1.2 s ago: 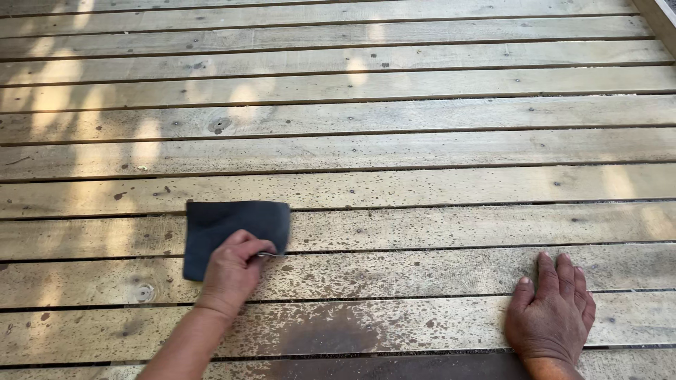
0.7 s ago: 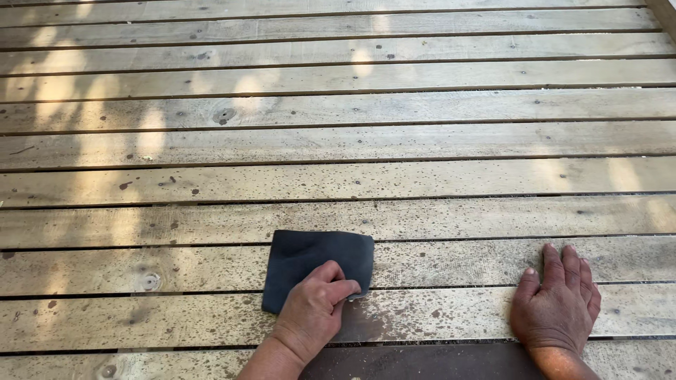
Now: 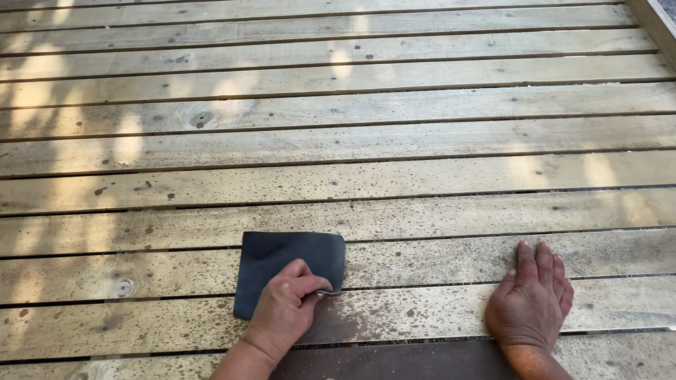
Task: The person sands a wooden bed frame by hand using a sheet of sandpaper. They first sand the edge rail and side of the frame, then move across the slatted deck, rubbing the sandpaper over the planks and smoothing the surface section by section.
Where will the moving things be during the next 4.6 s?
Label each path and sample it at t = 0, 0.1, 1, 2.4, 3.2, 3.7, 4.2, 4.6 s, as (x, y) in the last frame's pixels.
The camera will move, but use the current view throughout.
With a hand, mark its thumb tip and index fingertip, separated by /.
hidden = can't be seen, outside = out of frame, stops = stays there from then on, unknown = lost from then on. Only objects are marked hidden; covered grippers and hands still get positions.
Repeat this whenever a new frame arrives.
dark gray sandpaper sheet: (287, 270) (306, 268) (358, 258) (510, 260) (468, 254) (371, 253) (316, 260) (532, 260)
left hand: (322, 294)/(334, 287) (340, 294)/(351, 287) (390, 282)/(400, 276) (535, 285)/(546, 284) (498, 278)/(511, 278) (401, 274)/(413, 270) (349, 281)/(357, 274) (570, 286)/(581, 281)
right hand: (511, 269)/(524, 243) (508, 270)/(523, 243) (564, 281)/(559, 245) (555, 286)/(570, 258) (585, 282)/(587, 252) (593, 281)/(593, 248) outside (665, 330)/(670, 300)

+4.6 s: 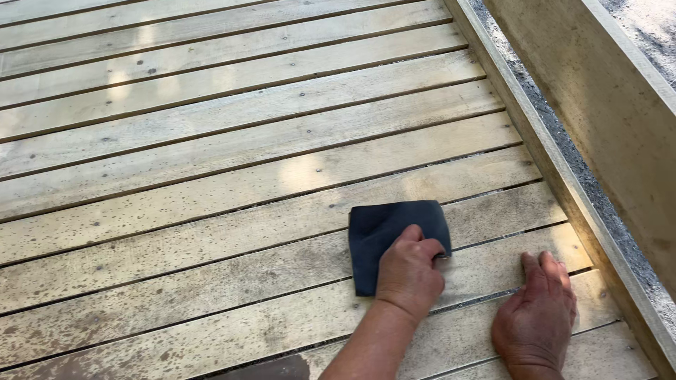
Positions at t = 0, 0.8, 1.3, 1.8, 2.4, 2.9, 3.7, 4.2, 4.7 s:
dark gray sandpaper sheet: (397, 243) (399, 238) (105, 300) (133, 353) (118, 360) (251, 299) (43, 352) (204, 301) (359, 202)
left hand: (431, 262)/(440, 256) (429, 263)/(442, 255) (152, 313)/(159, 300) (167, 374)/(180, 366) outside/(156, 335) (283, 340)/(288, 287) (104, 318)/(75, 293) (238, 322)/(235, 318) (282, 238)/(278, 196)
right hand: (522, 287)/(526, 257) (542, 277)/(544, 253) (459, 287)/(489, 264) (396, 306)/(427, 277) (405, 305)/(435, 277) (417, 305)/(443, 277) (422, 306)/(441, 286) (302, 316)/(277, 244) (374, 235)/(366, 208)

